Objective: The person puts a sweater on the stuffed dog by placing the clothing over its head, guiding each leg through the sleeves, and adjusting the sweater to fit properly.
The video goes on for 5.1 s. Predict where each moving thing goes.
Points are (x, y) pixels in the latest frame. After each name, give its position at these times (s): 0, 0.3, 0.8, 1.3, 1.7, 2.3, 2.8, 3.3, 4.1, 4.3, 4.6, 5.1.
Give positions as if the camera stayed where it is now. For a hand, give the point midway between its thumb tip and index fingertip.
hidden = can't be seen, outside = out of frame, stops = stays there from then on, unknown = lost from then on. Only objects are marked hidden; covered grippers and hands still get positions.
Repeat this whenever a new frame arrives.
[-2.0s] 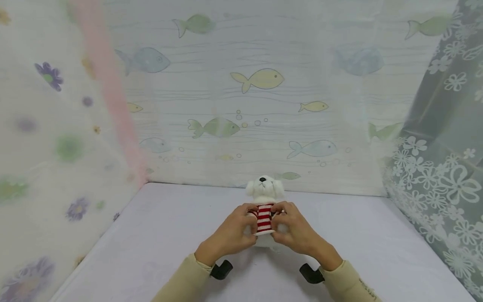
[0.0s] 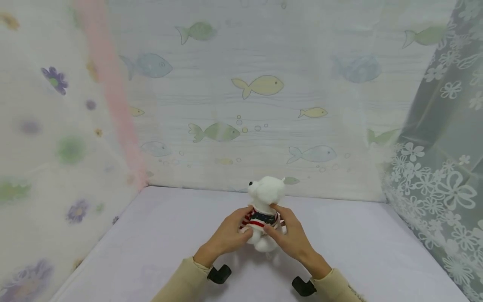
left hand: (250, 217) (249, 216) (246, 218) (249, 224) (251, 232) (245, 235) (241, 242) (248, 215) (251, 208) (250, 207) (251, 213) (252, 216)
right hand: (265, 214) (263, 215) (266, 214) (266, 223) (267, 231) (272, 231) (277, 246) (269, 214) (265, 209) (266, 207) (263, 216) (263, 218)

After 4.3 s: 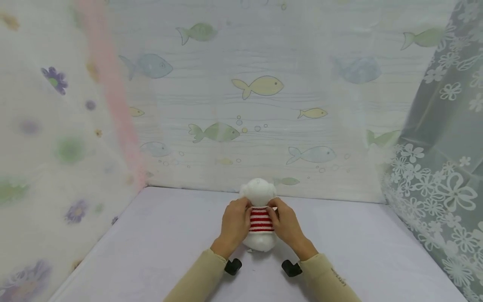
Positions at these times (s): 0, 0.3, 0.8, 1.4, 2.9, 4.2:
left hand: (249, 208) (251, 213) (251, 217) (252, 223) (242, 201) (247, 205)
right hand: (266, 208) (262, 216) (262, 218) (264, 217) (262, 211) (271, 209)

